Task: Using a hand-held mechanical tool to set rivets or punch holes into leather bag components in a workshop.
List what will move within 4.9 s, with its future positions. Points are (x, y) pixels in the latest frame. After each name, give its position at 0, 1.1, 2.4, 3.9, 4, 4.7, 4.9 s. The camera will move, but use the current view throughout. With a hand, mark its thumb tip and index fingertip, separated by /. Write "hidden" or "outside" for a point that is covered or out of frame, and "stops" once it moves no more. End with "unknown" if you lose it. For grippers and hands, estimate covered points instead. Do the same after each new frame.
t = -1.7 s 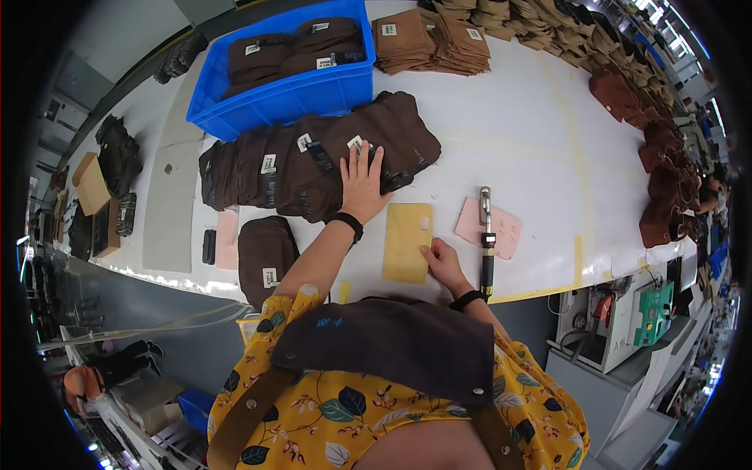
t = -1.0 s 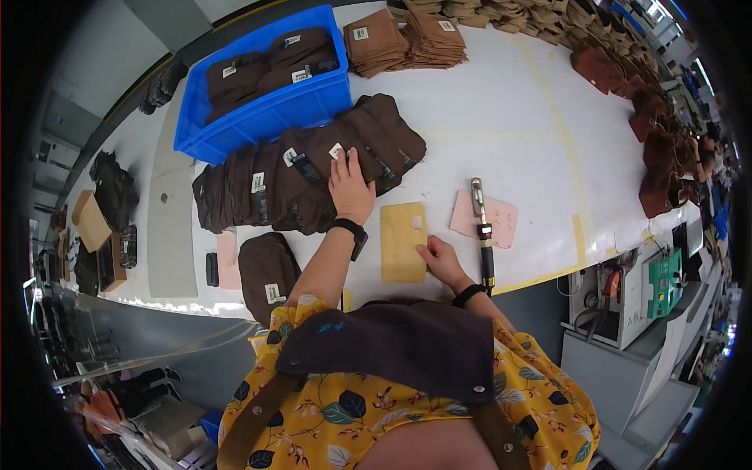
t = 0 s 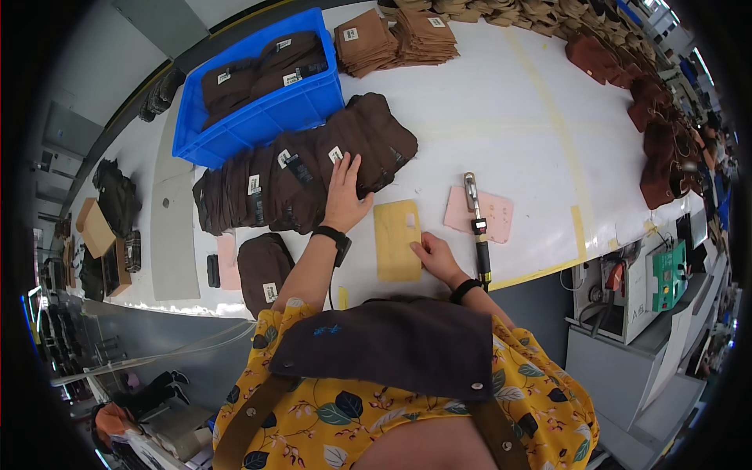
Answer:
yellow template card: (397, 240) (429, 231) (390, 283) stops
metal hand tool with black handle: (478, 226) (478, 226) (478, 226) (432, 298) (429, 293) (418, 290) (424, 305)
brown fabric piece with labels: (342, 159) (382, 252) (380, 254) (381, 261) stops
left hand: (365, 192)/(355, 158) (408, 277)/(394, 270) (404, 274)/(376, 248) (405, 299)/(412, 287) (405, 300)/(412, 288) (400, 308)/(410, 298) (401, 309)/(409, 298)
right hand: (412, 245)/(414, 245) (436, 211)/(438, 213) (452, 245)/(460, 229) (440, 311)/(454, 307) (437, 304)/(450, 301) (423, 307)/(439, 303) (427, 316)/(442, 313)

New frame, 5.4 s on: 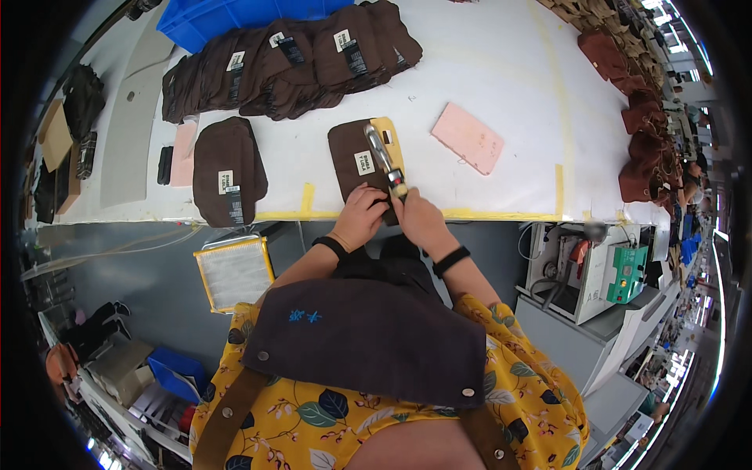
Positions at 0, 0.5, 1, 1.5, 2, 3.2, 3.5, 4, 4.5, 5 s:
metal hand tool with black handle: (395, 177) (390, 160) (413, 221) (415, 200) (405, 200) (392, 150) (412, 220) (396, 165) (416, 228) (391, 148)
right hand: (395, 200)/(411, 202) (390, 184)/(406, 188) (414, 240)/(427, 240) (417, 219)/(431, 219) (405, 221)/(419, 220) (392, 174)/(407, 179) (414, 240)/(428, 240) (395, 187)/(411, 191) (418, 246)/(432, 247) (392, 171)/(408, 177)

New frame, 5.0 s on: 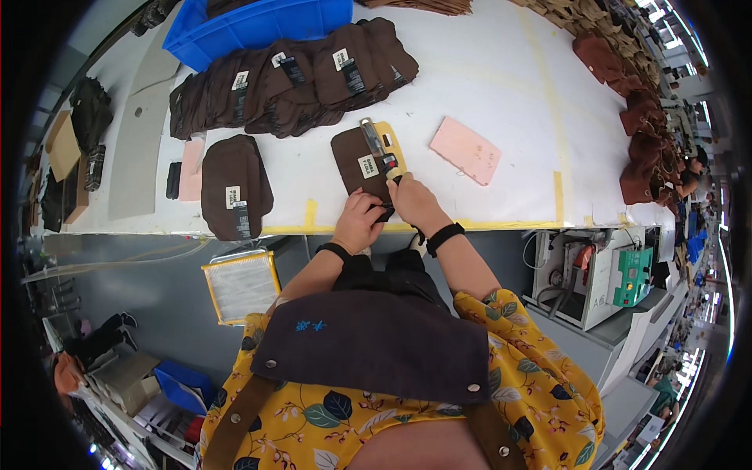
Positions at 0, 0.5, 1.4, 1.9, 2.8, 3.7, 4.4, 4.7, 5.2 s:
yellow template card: (394, 150) (394, 150) (394, 150) (389, 176) (373, 177) (376, 177) stops
metal hand tool with black handle: (389, 162) (415, 235) (465, 165) stops
brown fabric piece with labels: (360, 169) (359, 170) (366, 169) (357, 181) (234, 190) (234, 188) (227, 180) stops
left hand: (380, 222)/(383, 213) (378, 221)/(381, 213) (359, 188)/(340, 168) (338, 193)/(337, 193) (221, 197)/(217, 196) (214, 192)/(206, 191) (355, 253)/(372, 240) (495, 456)/(539, 439) (566, 428)/(640, 395)
right hand: (391, 184)/(406, 190) (417, 254)/(433, 255) (432, 178)/(444, 165) (398, 180)/(391, 182) (401, 180)/(396, 184) stops

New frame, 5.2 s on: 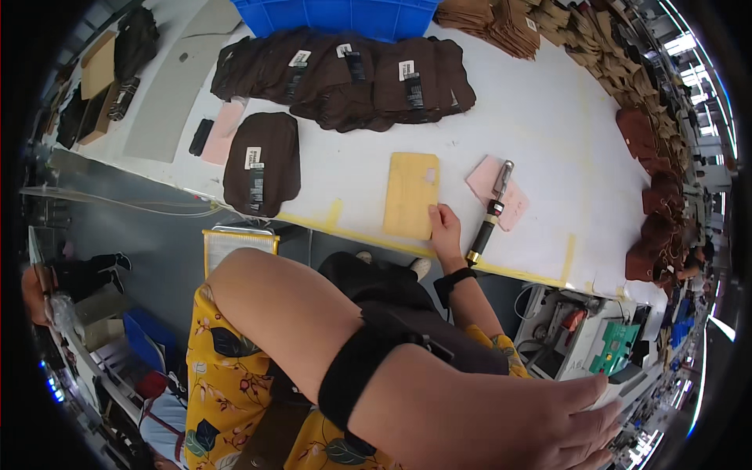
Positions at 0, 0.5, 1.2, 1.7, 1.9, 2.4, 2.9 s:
yellow template card: (411, 195) (402, 197) (401, 198) (398, 197) (398, 196) (398, 198) (453, 179)
brown fabric piece with labels: (408, 78) (408, 78) (408, 78) (408, 78) (402, 72) (404, 74) (400, 157)
left hand: (551, 468)/(619, 447) (401, 115)/(403, 88) (402, 110)/(404, 75) (394, 104)/(392, 92) (390, 96)/(395, 86) (392, 86)/(399, 81) (394, 185)/(399, 182)
right hand: (429, 206)/(422, 210) (421, 210)/(416, 212) (418, 212)/(416, 213) (416, 210)/(414, 211) (416, 208)/(414, 209) (416, 210)/(413, 211) (463, 197)/(457, 201)

